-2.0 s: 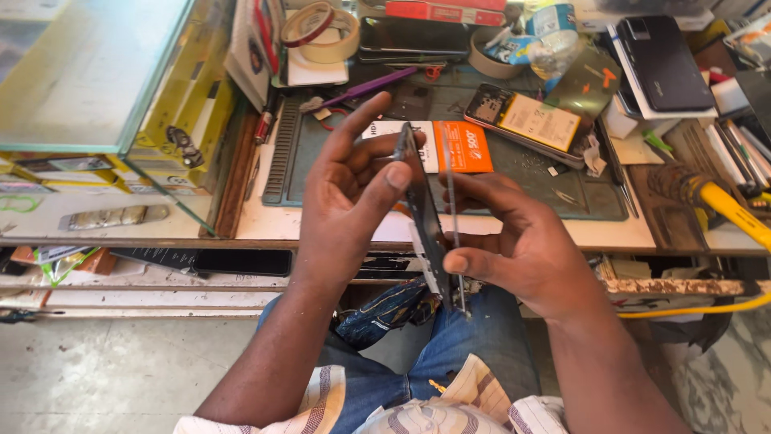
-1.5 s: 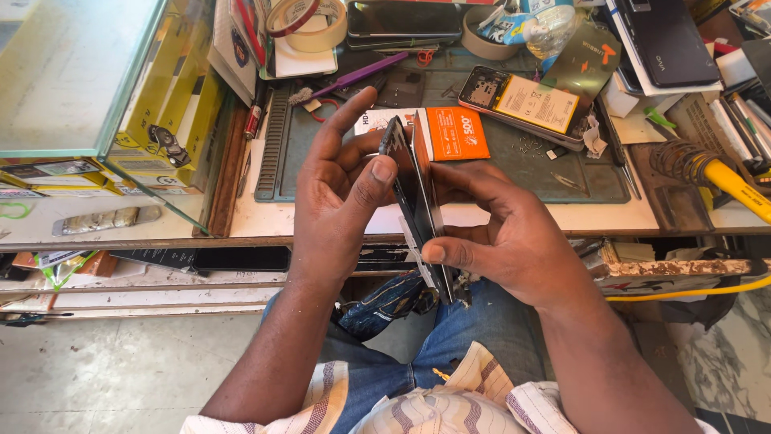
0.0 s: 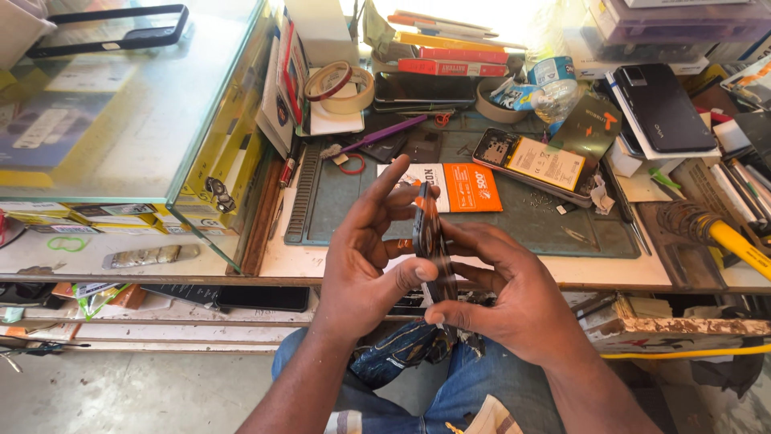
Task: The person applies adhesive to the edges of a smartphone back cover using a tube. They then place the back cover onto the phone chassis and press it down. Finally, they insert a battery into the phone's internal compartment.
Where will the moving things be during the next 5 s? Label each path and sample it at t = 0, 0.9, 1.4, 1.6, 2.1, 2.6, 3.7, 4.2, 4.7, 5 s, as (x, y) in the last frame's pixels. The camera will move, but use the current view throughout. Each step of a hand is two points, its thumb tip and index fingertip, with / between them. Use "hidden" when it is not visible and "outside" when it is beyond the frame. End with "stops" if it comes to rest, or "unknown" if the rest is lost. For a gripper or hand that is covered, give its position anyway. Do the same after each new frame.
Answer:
open smartphone chassis: (428, 256) (481, 271) (469, 272) (455, 288) (439, 287) (439, 278) (460, 295) (462, 297) (469, 301) (453, 271)
thin phone cover panel: (442, 256) (484, 258) (468, 266) (453, 282) (437, 282) (438, 274) (459, 289) (461, 291) hidden hidden
left hand: (435, 274)/(399, 162) (451, 269)/(459, 228) (403, 279)/(425, 252) (369, 288)/(398, 263) (354, 285)/(384, 262) (351, 276)/(383, 257) (385, 296)/(413, 274) (389, 294)/(416, 273) (416, 308)/(439, 238) (336, 292)/(404, 189)
right hand: (436, 318)/(439, 226) (464, 286)/(496, 243) (503, 355)/(579, 223) (528, 335)/(517, 240) (507, 314)/(493, 278) (489, 304)/(486, 272) (494, 320)/(479, 259) (508, 311)/(471, 287) (526, 324)/(502, 295) (500, 338)/(488, 306)

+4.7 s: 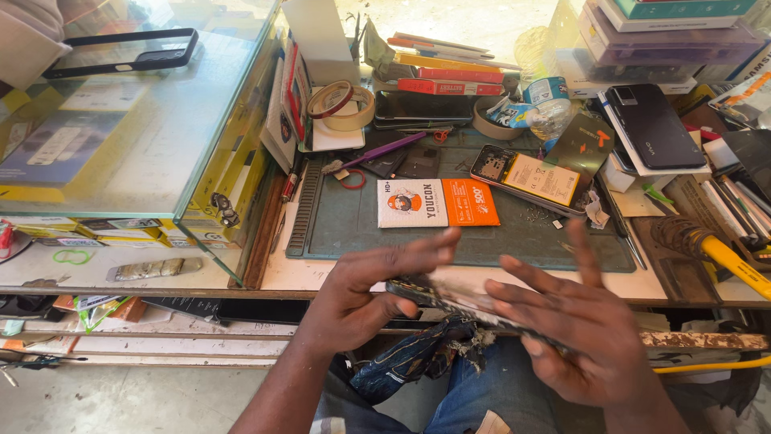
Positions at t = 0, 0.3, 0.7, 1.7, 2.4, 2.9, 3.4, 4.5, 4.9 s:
open smartphone chassis: (472, 311) (456, 282) (440, 280) (535, 183) (440, 204) (425, 216) (426, 208) (417, 188) (399, 189)
orange and white Youcon packet: (437, 203) (437, 203) (437, 203) (443, 202) (434, 236) (424, 245) stops
left hand: (421, 318)/(442, 250) (344, 303)/(408, 203) (363, 241)/(407, 210) (447, 239)/(444, 171) (409, 265)/(378, 169) (410, 250)/(378, 175) (497, 345)/(477, 253) (393, 223)/(385, 187) (389, 225)/(387, 193)
right hand: (527, 334)/(503, 305) (502, 348)/(489, 317) (456, 364)/(459, 287) (549, 209)/(538, 151) (458, 248)/(449, 164) (444, 254)/(433, 175) (591, 268)/(528, 235) (456, 210)/(437, 190) (410, 220)/(410, 202)

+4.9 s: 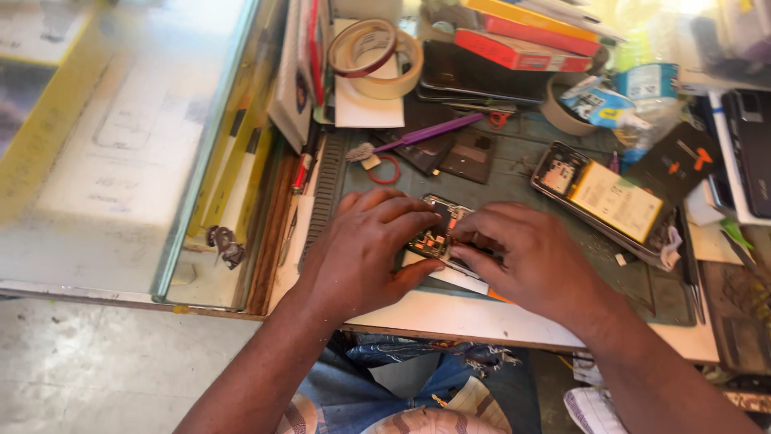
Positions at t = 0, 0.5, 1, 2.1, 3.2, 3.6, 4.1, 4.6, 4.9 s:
open smartphone chassis: (464, 239) (453, 245) (453, 250) (454, 258) (450, 261) stops
left hand: (434, 267)/(436, 220) (433, 267)/(429, 230) (432, 267)/(427, 232) stops
right hand: (458, 257)/(462, 233) (457, 259)/(449, 236) (463, 256)/(449, 241) (474, 255)/(452, 246) (473, 257)/(452, 247) (465, 255)/(450, 245) stops

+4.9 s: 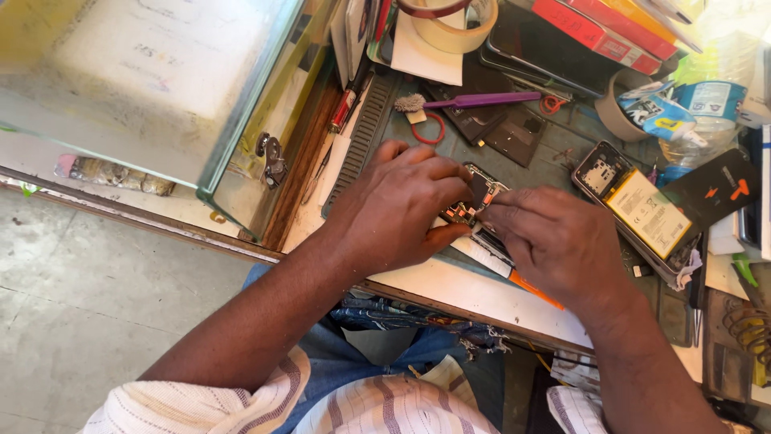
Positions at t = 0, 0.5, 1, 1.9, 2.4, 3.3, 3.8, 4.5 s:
open smartphone chassis: (495, 227) (507, 237) (511, 234) (497, 227) (497, 225) (500, 226) (505, 229) (504, 222)
left hand: (465, 233)/(464, 199) (471, 203)/(464, 195) (452, 194)/(453, 174) (450, 196)/(444, 177) (453, 198)/(439, 177) (459, 202)/(441, 173) (467, 213)/(437, 187) (467, 208)/(425, 184)
right hand: (497, 223)/(489, 211) (510, 223)/(509, 211) (539, 244)/(538, 230) (504, 262)/(490, 230) (502, 265)/(488, 233) (514, 245)/(485, 219) (515, 252)/(486, 223) (521, 248)/(495, 221)

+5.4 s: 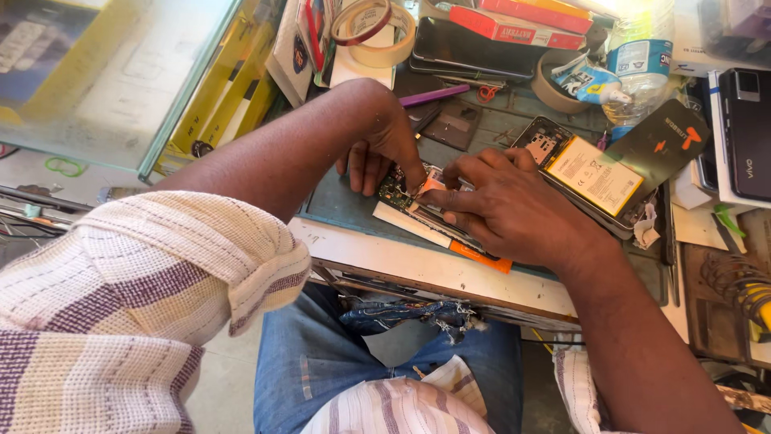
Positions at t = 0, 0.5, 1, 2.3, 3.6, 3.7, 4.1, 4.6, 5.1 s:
yellow-edged phone battery: (594, 175) (594, 175) (594, 175) (594, 175) (580, 172) (579, 172) (584, 166) (620, 134) (555, 159)
dark film sheet with orange logo: (659, 145) (659, 145) (659, 145) (663, 125) (669, 125) (666, 126) (671, 130) (646, 148) (612, 173)
left hand: (413, 200)/(375, 191) (409, 198)/(380, 188) (409, 202)/(377, 192) (399, 181)/(374, 166) (436, 217)/(394, 157) (435, 217)/(393, 156) (434, 216)/(394, 154) (435, 216)/(394, 155) (429, 212)/(396, 169)
right hand: (447, 222)/(422, 203) (445, 219)/(420, 202) (450, 222)/(423, 205) (611, 156)/(626, 157) (583, 167)/(605, 142) (583, 167)/(608, 145) (591, 161)/(618, 141) (636, 130)/(663, 111) (567, 166)/(573, 124)

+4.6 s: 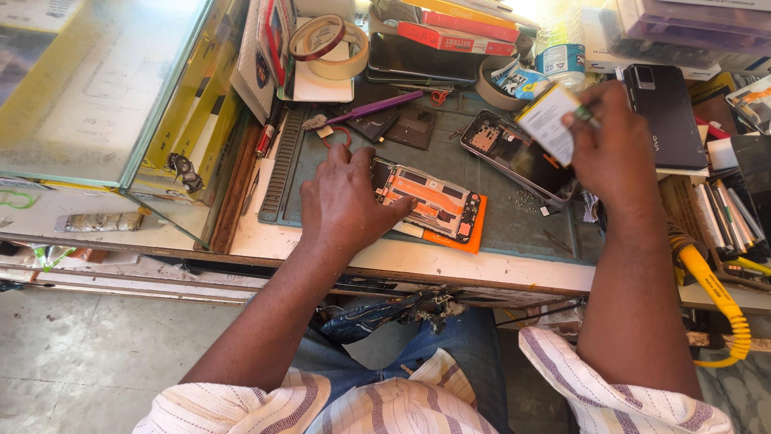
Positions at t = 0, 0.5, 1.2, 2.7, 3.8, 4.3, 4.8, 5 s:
yellow-edged phone battery: (558, 123) (505, 147) (434, 185) (443, 181) (426, 190) (419, 195) stops
dark film sheet with orange logo: (577, 128) (556, 145) stops
left hand: (408, 206)/(365, 154) (403, 203)/(368, 167) (395, 200)/(365, 169) (435, 214)/(422, 219) (401, 267)/(407, 223) (416, 284)/(402, 225) stops
right hand: (570, 118)/(589, 101) (518, 150)/(519, 115) (439, 192)/(440, 153) (443, 187)/(439, 151) (435, 191)/(432, 157) (425, 194)/(419, 162) (424, 202)/(422, 168) (424, 202)/(421, 168)

